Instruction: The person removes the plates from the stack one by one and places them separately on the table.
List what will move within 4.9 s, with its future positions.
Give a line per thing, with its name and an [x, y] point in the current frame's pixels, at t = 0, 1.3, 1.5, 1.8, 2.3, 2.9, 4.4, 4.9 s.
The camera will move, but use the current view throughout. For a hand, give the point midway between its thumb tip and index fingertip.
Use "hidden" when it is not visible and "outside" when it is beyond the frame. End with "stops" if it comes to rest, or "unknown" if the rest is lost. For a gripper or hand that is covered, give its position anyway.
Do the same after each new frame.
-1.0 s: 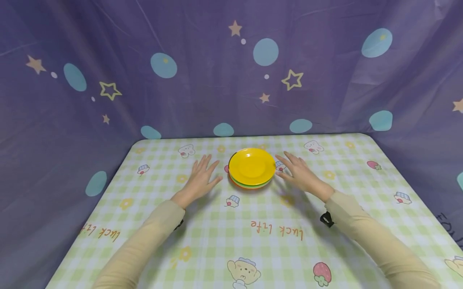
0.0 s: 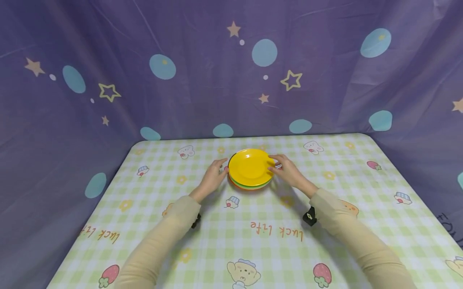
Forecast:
yellow plate: [251, 167] [253, 167] [254, 167] [256, 167] [259, 165] [271, 159] [298, 168] [302, 171]
right hand: [263, 162] [267, 164] [268, 164] [271, 163] [274, 160] [287, 157] [315, 165] [318, 169]

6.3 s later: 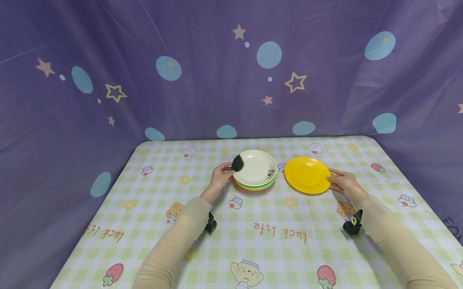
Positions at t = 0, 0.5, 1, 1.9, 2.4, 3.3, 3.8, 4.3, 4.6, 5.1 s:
right hand: [324, 173] [323, 174] [319, 166] [286, 165] [276, 165] [272, 165] stops

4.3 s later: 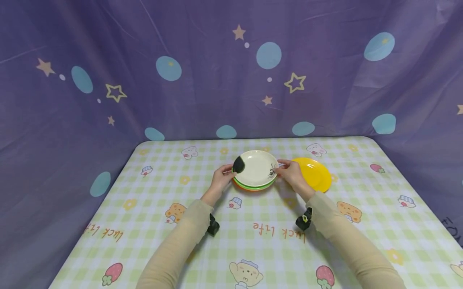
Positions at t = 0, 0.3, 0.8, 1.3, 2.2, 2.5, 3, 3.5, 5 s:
cream plate with dark pattern: [255, 168] [255, 167] [255, 167] [258, 165] [271, 162] [277, 161] [287, 162] [299, 163] [340, 164]
right hand: [271, 165] [271, 164] [271, 164] [274, 163] [287, 160] [294, 160] [305, 161] [317, 162] [354, 166]

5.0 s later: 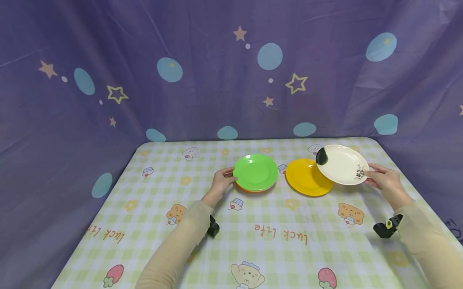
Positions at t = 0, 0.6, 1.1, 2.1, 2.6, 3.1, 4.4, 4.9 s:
cream plate with dark pattern: [342, 165] [356, 167] [359, 171] [359, 177] stops
right hand: [356, 167] [371, 171] [375, 176] [375, 181] unknown

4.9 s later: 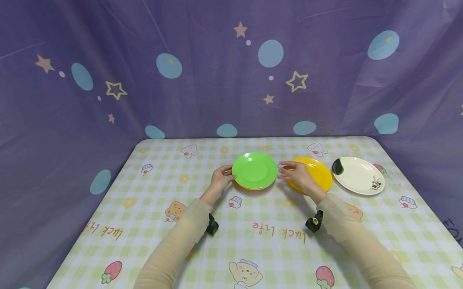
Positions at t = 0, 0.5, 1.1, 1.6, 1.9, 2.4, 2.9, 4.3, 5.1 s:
green plate: [255, 170] [255, 170] [255, 171] [255, 171] [255, 171] [255, 170] [255, 171] [265, 169] [282, 179]
right hand: [275, 167] [271, 166] [270, 168] [270, 168] [270, 168] [271, 168] [271, 167] [280, 164] [294, 168]

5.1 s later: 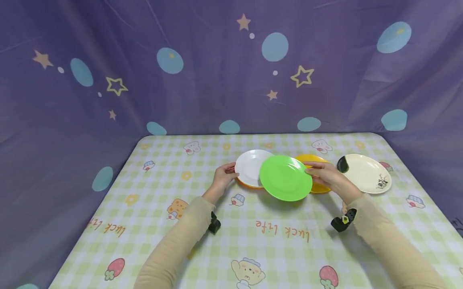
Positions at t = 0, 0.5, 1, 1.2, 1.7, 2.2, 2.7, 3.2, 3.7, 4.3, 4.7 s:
green plate: [286, 177] [299, 189] [311, 200] [315, 204] [321, 211] [324, 218] [326, 222] stops
right hand: [298, 166] [307, 173] [318, 181] [320, 184] [325, 190] [328, 195] [328, 198] [329, 200] [326, 189] [309, 180] [297, 176]

